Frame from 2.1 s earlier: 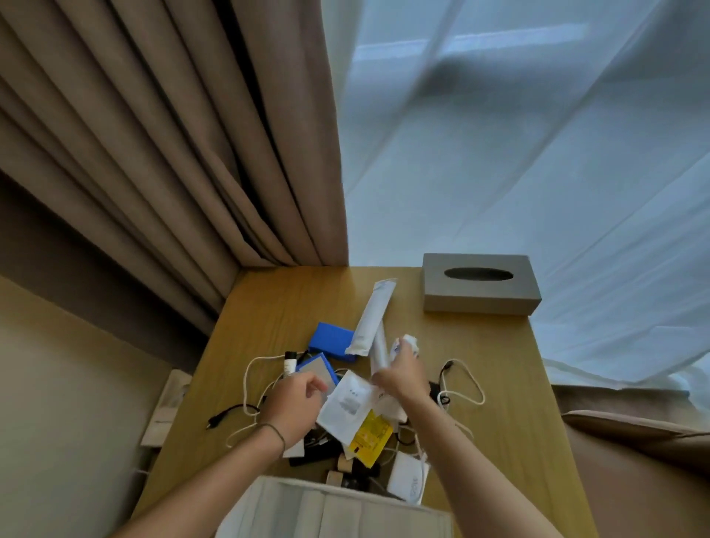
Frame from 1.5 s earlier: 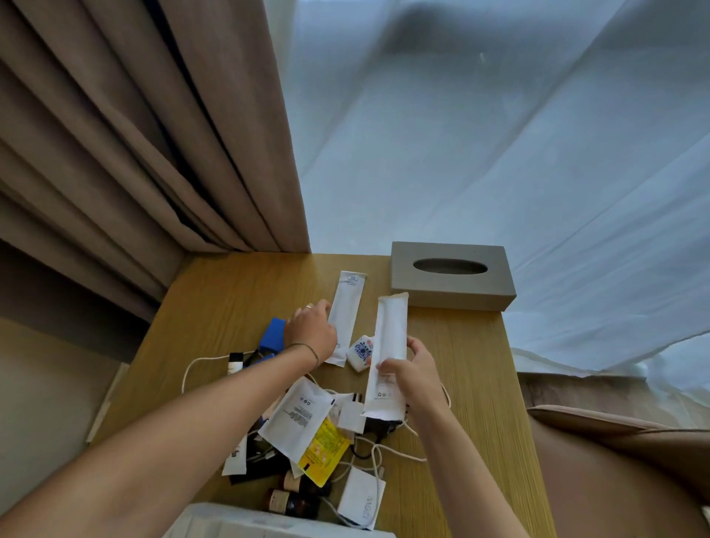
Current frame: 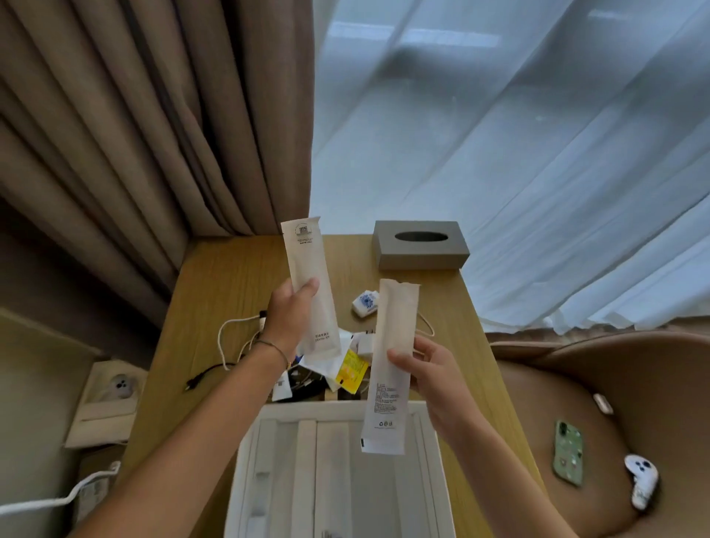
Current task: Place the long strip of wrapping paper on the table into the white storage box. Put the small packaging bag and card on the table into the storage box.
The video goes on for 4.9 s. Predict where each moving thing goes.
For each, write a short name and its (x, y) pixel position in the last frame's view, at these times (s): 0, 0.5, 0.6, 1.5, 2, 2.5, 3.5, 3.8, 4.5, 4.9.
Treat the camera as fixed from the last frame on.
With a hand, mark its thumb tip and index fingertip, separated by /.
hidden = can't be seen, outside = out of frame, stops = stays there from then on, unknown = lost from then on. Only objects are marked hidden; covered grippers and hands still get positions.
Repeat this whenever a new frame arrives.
long white paper packet: (390, 366) (374, 469) (372, 476) (360, 496) (357, 501) stops
long white paper packet with logo: (311, 288) (279, 384) (276, 396) (304, 456) (362, 495) (379, 493) stops
small white sachet: (330, 359) (330, 359) (330, 359) (330, 359) (330, 359) (330, 359) (320, 350) (329, 337) (396, 339) (399, 358)
left hand: (313, 278)/(319, 276) (282, 376)/(284, 371) (278, 390)/(282, 385) (307, 453)/(311, 447) (370, 485)/(361, 480) (377, 484)/(366, 485) (298, 379)/(310, 377) (290, 371)/(301, 373) (356, 377)/(352, 346) (348, 360)/(352, 345)
right hand: (387, 353)/(382, 340) (369, 458)/(368, 442) (367, 467)/(366, 451) (377, 473)/(377, 483) (402, 458)/(395, 473) (417, 455)/(411, 471) (323, 358)/(328, 321) (334, 329)/(340, 321) (392, 353)/(391, 332) (397, 367)/(393, 351)

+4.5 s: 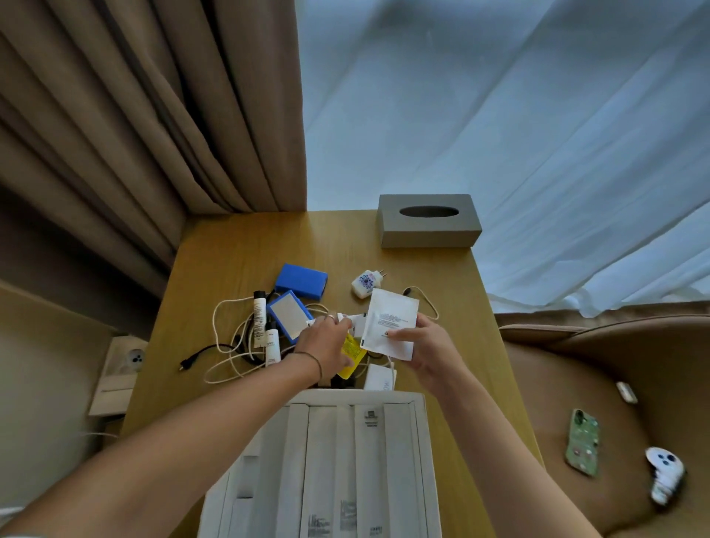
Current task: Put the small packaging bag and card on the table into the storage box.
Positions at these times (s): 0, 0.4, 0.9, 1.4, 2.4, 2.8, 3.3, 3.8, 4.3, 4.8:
small white sachet: (389, 324) (391, 345) (342, 436) (328, 441) stops
yellow sachet: (352, 355) (347, 344) (295, 347) (268, 428) (322, 517) stops
small white sachet: hidden (338, 336) (338, 336) (338, 336) (338, 336) (338, 336) (326, 340) (367, 315) (378, 363) (368, 431)
snack packet with orange picture: hidden hidden hidden hidden hidden hidden hidden (327, 335) (351, 334) (349, 335)
left hand: (352, 362)/(349, 328) (343, 344)/(347, 328) (285, 335)/(288, 325) (259, 415)/(262, 404) (315, 487)/(322, 484) (319, 441)/(329, 426) (267, 375)/(277, 366) (302, 345)/(310, 346) (337, 342)/(349, 318) (344, 337)/(341, 317)
right hand: (384, 339)/(385, 316) (388, 354)/(385, 337) (355, 442)/(346, 440) (340, 447)/(341, 450) (353, 414)/(352, 428) (347, 346)/(345, 350) (311, 355)/(335, 297) (357, 308)/(368, 307) (376, 367)/(370, 337) (368, 420)/(375, 410)

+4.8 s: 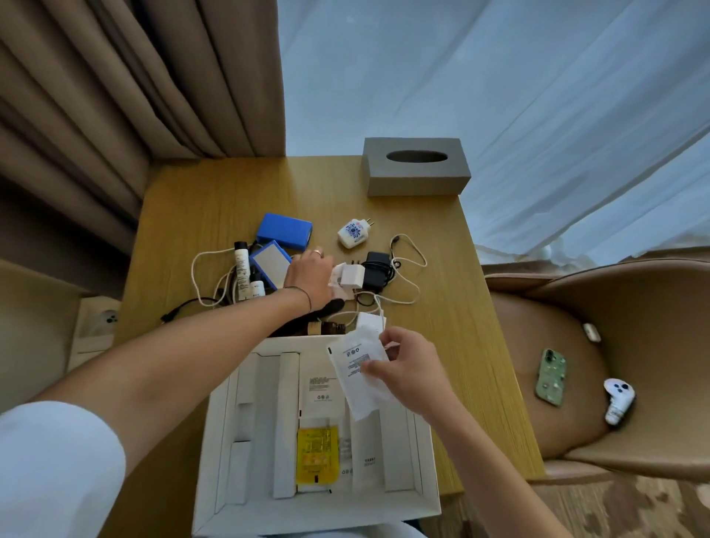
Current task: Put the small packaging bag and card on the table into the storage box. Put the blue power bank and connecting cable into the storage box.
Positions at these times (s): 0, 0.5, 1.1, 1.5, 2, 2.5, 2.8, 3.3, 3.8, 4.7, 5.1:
snack packet with orange picture: (337, 284) (301, 280) (276, 414) (336, 451) (358, 459) stops
blue power bank with grey label and black cable: (272, 264) (272, 264) (272, 264) (272, 264) (272, 264) (272, 264) (272, 264) (267, 260) (268, 238) (362, 326) (361, 434)
left hand: (332, 286)/(328, 267) (309, 278)/(291, 252) (286, 399)/(273, 366) (337, 431)/(338, 407) (358, 444)/(354, 422) (339, 381)/(345, 374) (270, 313)/(280, 308) (209, 298)/(220, 290) (223, 270)/(215, 232) (286, 352)/(259, 366) (291, 439)/(303, 443)
right hand: (362, 363)/(369, 353) (359, 371)/(361, 378) (345, 378)/(353, 379) (374, 374)/(382, 393) (381, 384)/(383, 398) (365, 332)/(362, 342) (321, 287)/(316, 284) (269, 285)/(280, 238) (262, 265)/(277, 214) (335, 322)/(364, 279) (333, 426)/(349, 386)

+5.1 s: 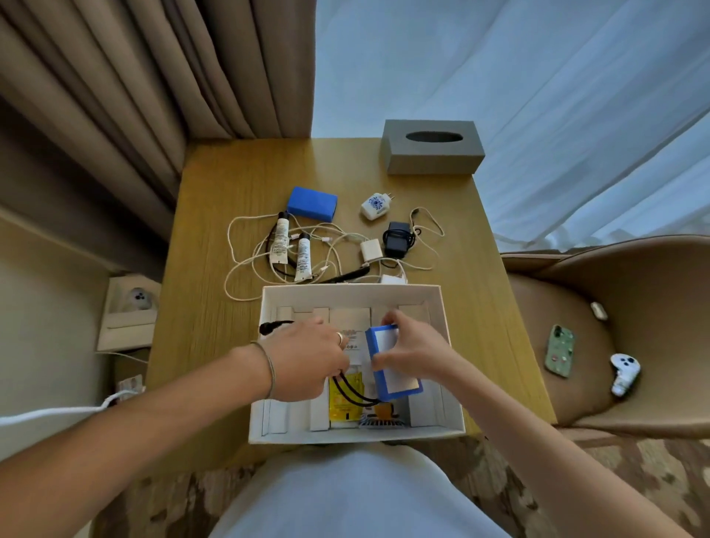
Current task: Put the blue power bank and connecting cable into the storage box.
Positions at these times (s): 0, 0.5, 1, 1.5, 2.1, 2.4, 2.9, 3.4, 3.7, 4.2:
blue power bank with grey label and black cable: (394, 362) (390, 389) stops
plain blue power bank with black cable: (312, 204) (312, 204) (312, 204) (312, 204) (312, 204) (312, 204) (312, 204) (298, 202) (300, 194) (307, 159)
left hand: (333, 364)/(342, 372) (324, 387)/(331, 388) (338, 393)/(332, 395) (324, 394)/(323, 398) (321, 400)/(323, 397) (332, 333)/(345, 333) (275, 224)/(287, 214) (258, 230)/(270, 219) (263, 207)/(262, 190) (255, 200)/(272, 207)
right hand: (367, 361)/(380, 329) (371, 390)/(386, 352) (334, 336)/(323, 340) (357, 335)/(352, 329) (358, 342)/(351, 342) (355, 303)/(340, 300) (336, 206)/(327, 191) (304, 213)/(305, 188) (298, 207)/(301, 175) (292, 174)/(311, 130)

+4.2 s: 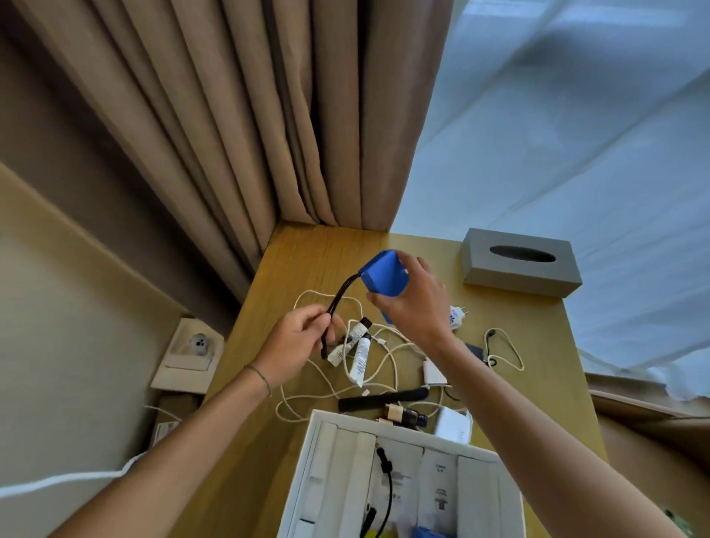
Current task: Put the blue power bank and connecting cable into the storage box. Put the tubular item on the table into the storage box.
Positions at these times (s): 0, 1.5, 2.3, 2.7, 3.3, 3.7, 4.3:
plain blue power bank with black cable: (385, 277) (408, 470) (424, 477) stops
white tube with black cap: (361, 359) (361, 359) (361, 359) (361, 359) (350, 371) (394, 330) (400, 358)
left hand: (325, 316)/(340, 327) outside outside (363, 410)/(363, 418) (306, 359)/(314, 370) (344, 343)/(345, 344) (364, 339)/(350, 336)
right hand: (367, 294)/(395, 251) (412, 505)/(406, 456) (426, 470)/(418, 467) (407, 374)/(394, 373) (358, 366)/(342, 348) (393, 328)/(390, 323) (392, 362)/(392, 350)

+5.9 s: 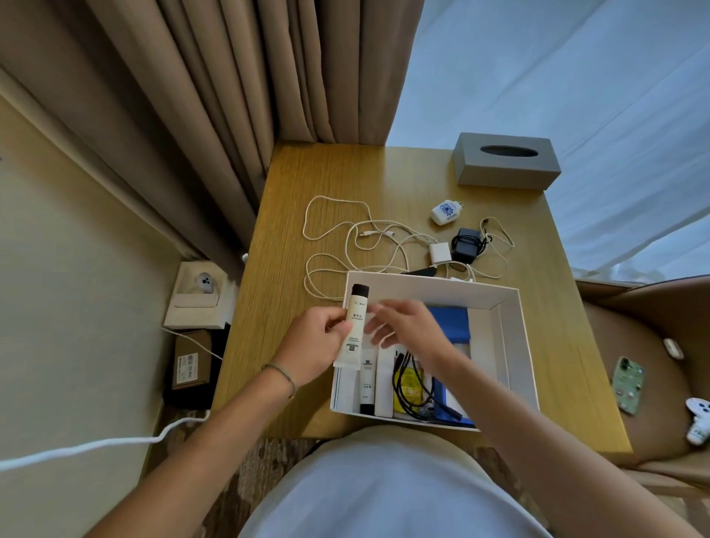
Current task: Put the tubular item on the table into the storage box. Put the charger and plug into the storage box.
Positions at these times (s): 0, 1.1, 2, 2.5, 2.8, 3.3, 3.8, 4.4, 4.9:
white tube with black cap: (353, 327) (363, 381) (358, 373) stops
plain white charger: (440, 253) (440, 253) (436, 252) (452, 231) (489, 214) (480, 214) (425, 253) (375, 322) hidden
white plug with blue pattern: (446, 212) (446, 212) (446, 212) (446, 212) (451, 209) (448, 205) (380, 209) (325, 257) (369, 300)
left hand: (350, 321)/(361, 319) (330, 305)/(339, 305) (406, 246)/(412, 247) (424, 209)/(433, 209) (457, 214)/(451, 190) (462, 215)/(451, 194) (400, 210)/(387, 196) (341, 260)/(330, 238) (381, 311)/(369, 276)
right hand: (373, 308)/(361, 312) (359, 335)/(363, 331) (444, 246)/(433, 236) (447, 227)/(458, 220) (489, 200)/(488, 205) (478, 222)/(477, 204) (427, 256)/(422, 233) (372, 324)/(377, 305) (379, 312)/(379, 313)

